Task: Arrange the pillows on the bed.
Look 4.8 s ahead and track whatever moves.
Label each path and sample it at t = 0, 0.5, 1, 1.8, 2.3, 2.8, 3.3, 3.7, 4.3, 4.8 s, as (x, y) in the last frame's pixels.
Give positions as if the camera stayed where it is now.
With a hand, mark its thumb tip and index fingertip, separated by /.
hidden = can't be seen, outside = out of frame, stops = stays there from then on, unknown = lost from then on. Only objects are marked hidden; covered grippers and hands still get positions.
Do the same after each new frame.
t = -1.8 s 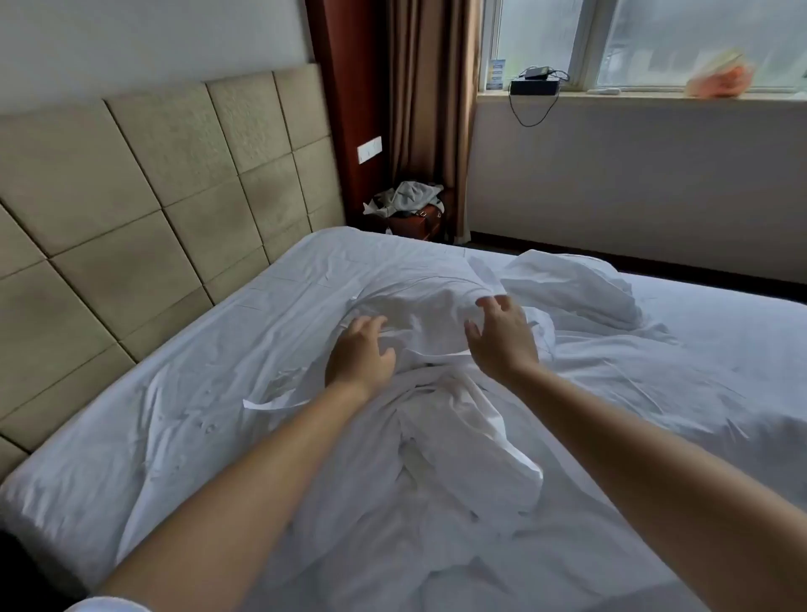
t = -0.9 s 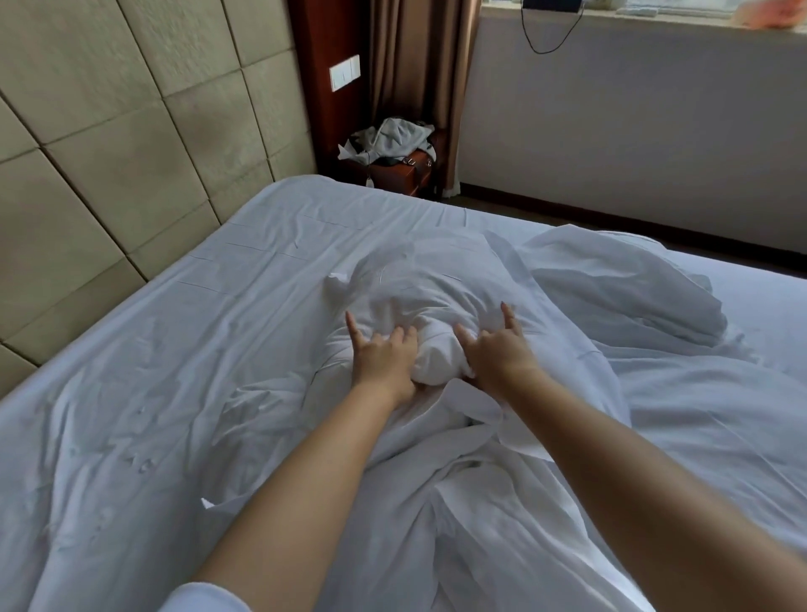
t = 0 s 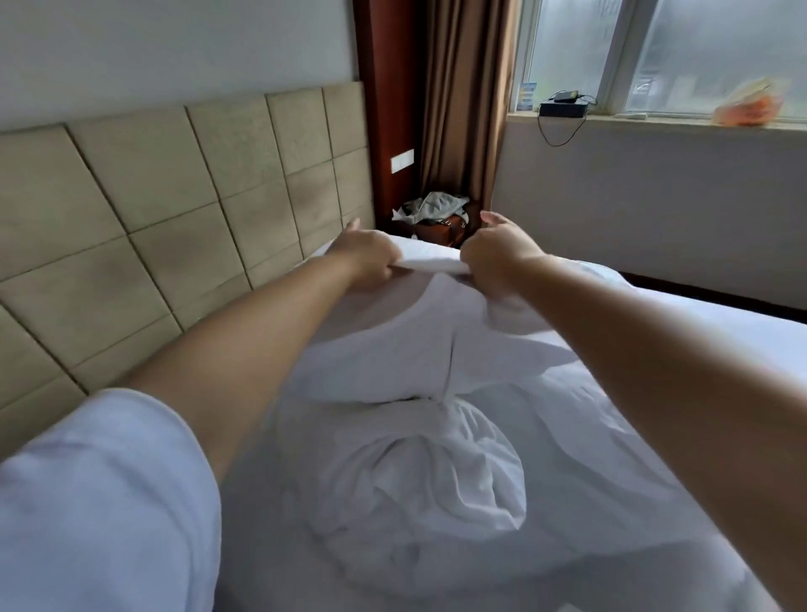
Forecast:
white pillow: (422, 322) (463, 468) (440, 435) (444, 415) (444, 426) (447, 436) (455, 441) (506, 477) outside outside
left hand: (402, 263)/(389, 276) (447, 465)/(430, 461) (402, 357)/(374, 339) (423, 364)/(360, 344) (417, 375)/(362, 366) (390, 376)/(381, 384) (388, 351)/(387, 365) (412, 340)/(411, 357) (456, 468)/(451, 498) outside
right hand: (451, 268)/(467, 264) (496, 479)/(515, 459) (453, 355)/(466, 349) (455, 362)/(516, 336) (460, 377)/(517, 353) (498, 376)/(499, 376) (523, 412)/(516, 397) (600, 421)/(596, 408) (762, 580)/(764, 584) outside

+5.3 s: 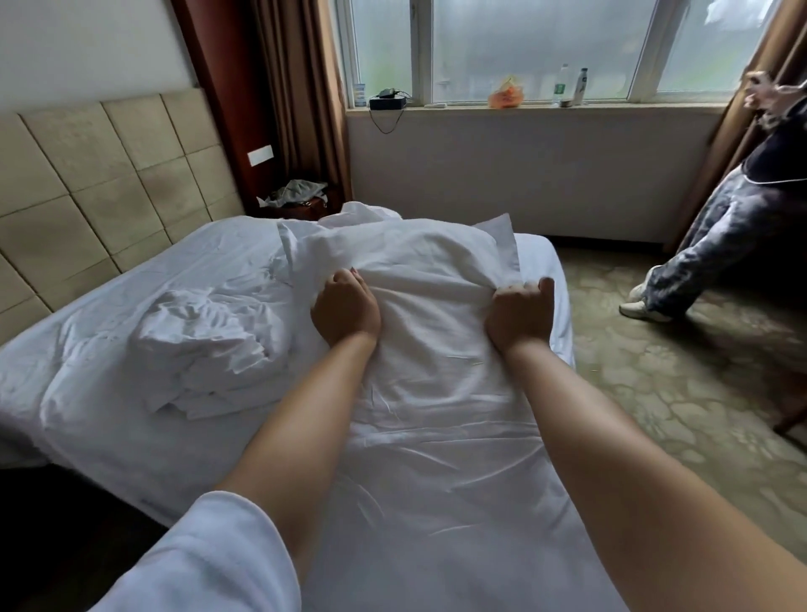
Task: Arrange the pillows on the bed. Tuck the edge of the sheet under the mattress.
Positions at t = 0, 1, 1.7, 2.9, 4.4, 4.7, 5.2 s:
white pillow: (435, 410) (576, 306) (542, 264) (511, 285) (514, 293) stops
white bed sheet: (139, 416) (139, 416) (139, 416) (139, 416) (139, 416) (422, 377) (436, 373)
left hand: (358, 266)/(352, 281) (543, 204)/(535, 216) (517, 194)/(512, 204) (499, 258)/(495, 256) (452, 417)/(446, 403) (469, 459)/(461, 434) (474, 446)/(471, 431)
right hand: (512, 307)/(508, 323) (631, 236)/(628, 244) (578, 221)/(578, 229) (529, 249)/(528, 248) (490, 401)/(483, 390) (501, 457)/(488, 437) (506, 411)/(511, 418)

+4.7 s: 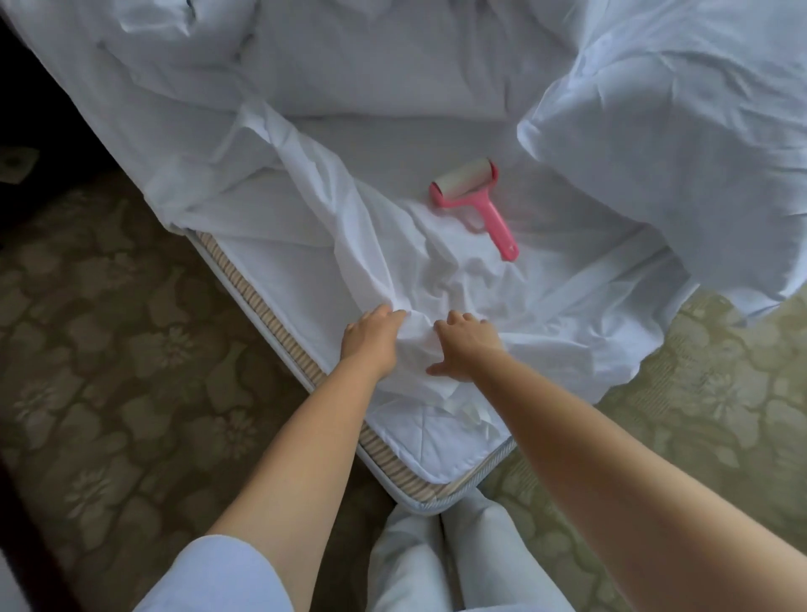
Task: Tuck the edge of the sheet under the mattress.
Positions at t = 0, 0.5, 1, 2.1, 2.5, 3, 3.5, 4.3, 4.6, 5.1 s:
white bed sheet: (397, 189) (406, 188) (404, 202) (385, 209) (401, 206) (401, 274) (385, 373) (392, 539) (403, 547) (410, 478)
left hand: (380, 342)/(402, 303) (389, 335)/(406, 312) (413, 407)/(422, 381) (381, 351)/(390, 298) (379, 418)/(418, 365) outside outside outside outside outside
right hand: (427, 364)/(439, 326) (464, 326)/(466, 339) (511, 398)/(505, 389) (441, 414)/(433, 401) (434, 403)/(444, 415) outside outside outside outside outside

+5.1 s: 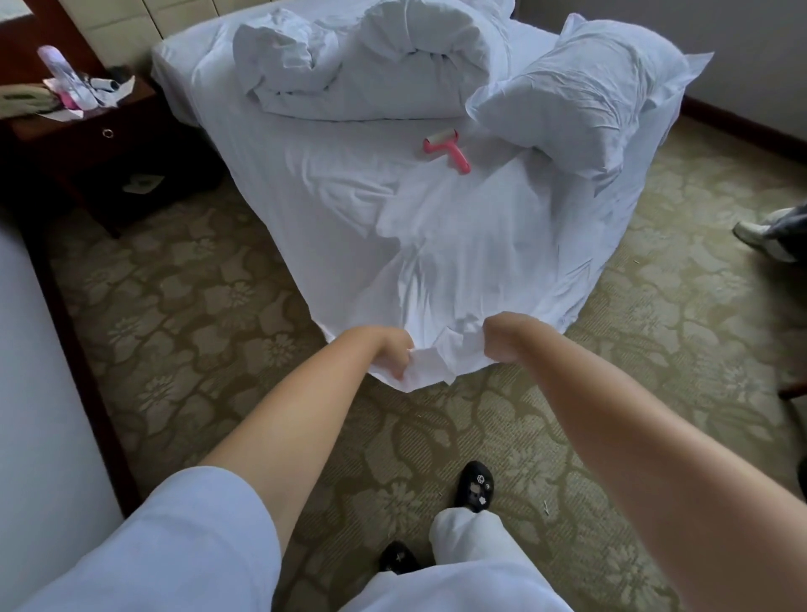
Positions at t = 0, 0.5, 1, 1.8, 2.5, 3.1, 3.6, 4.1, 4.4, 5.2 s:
white bed sheet: (416, 202) (411, 172) (407, 163) (406, 216) (406, 230) (410, 237) (412, 231) (409, 231) (407, 233) (412, 228)
left hand: (398, 372)/(403, 356) (400, 321)/(402, 328) (397, 267)/(402, 268) (409, 251)/(403, 258) (428, 281)/(419, 280) (424, 293)/(420, 302) (427, 304)/(420, 305) (427, 315)/(422, 319) (429, 314)/(425, 322) (401, 378)/(408, 373)
right hand: (497, 342)/(495, 336) (472, 296)/(473, 299) (451, 260)/(453, 263) (421, 240)/(425, 245) (438, 254)/(443, 269) (453, 271)/(450, 276) (449, 296)/(446, 302) (436, 300)/(443, 292) (447, 303)/(450, 304) (440, 378)/(443, 372)

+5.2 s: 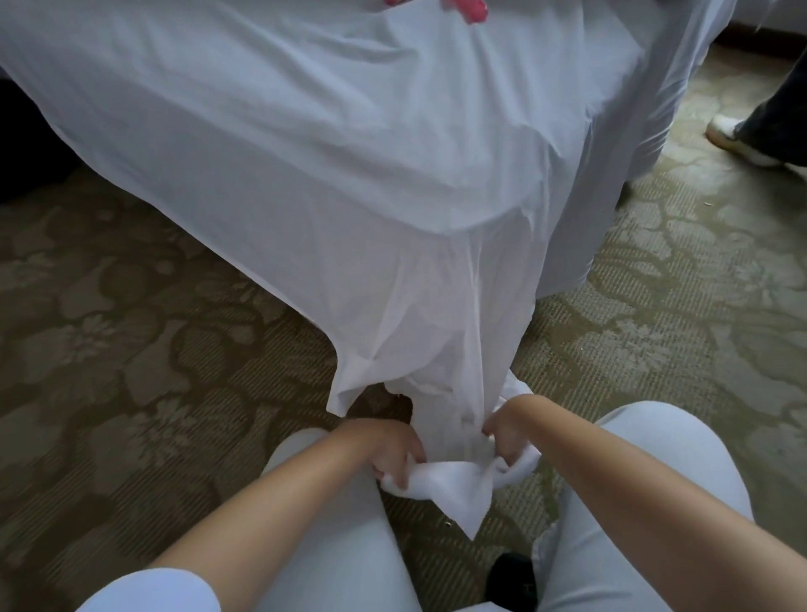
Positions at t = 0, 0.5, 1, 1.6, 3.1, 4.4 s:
left hand: (411, 484)/(422, 459) (399, 362)/(400, 358) (363, 393)/(363, 393) (362, 382)/(364, 388) (423, 395)/(418, 376) (386, 337)/(400, 332)
right hand: (496, 462)/(492, 441) (463, 362)/(471, 370) (450, 359)/(470, 328) (465, 348)/(482, 346) (442, 336)/(429, 314) (493, 347)/(486, 339)

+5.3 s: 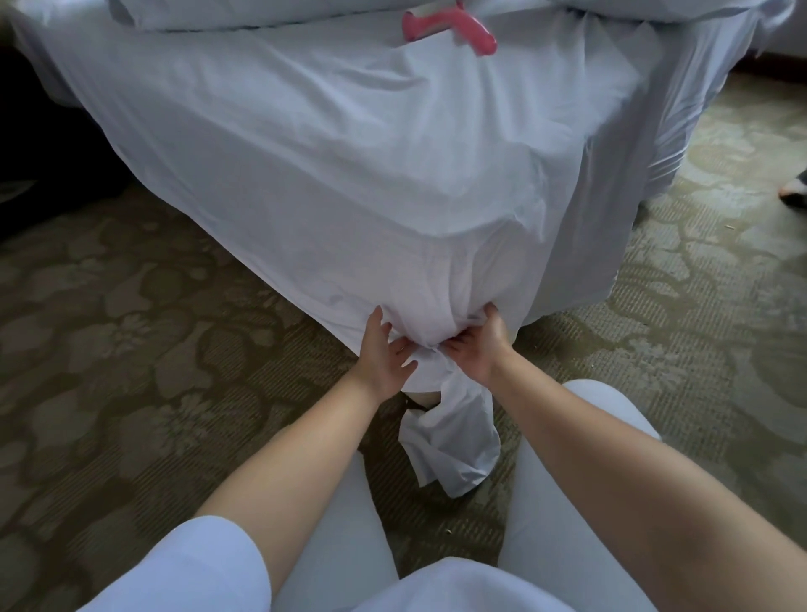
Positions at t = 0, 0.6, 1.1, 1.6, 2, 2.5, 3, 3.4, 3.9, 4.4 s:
white bed sheet: (397, 151) (393, 159) (393, 160) (390, 165) (395, 157) (400, 165) (393, 169) (393, 163) (399, 179) (399, 159)
left hand: (386, 303)/(400, 316) (392, 380)/(395, 375) (408, 368)/(409, 367) (399, 346)/(400, 346) (415, 353)/(410, 343) (414, 350)/(403, 342) (418, 344)/(400, 335) (418, 342)/(391, 334) (406, 337)/(387, 328) (416, 344)/(392, 335)
right hand: (479, 295)/(449, 308) (448, 353)/(442, 350) (427, 354)/(427, 363) (433, 343)/(433, 354) (468, 341)/(467, 336) (452, 345)/(450, 342) (446, 342)/(454, 337) (441, 346)/(454, 345) (444, 338)/(453, 342) (448, 342)/(458, 345)

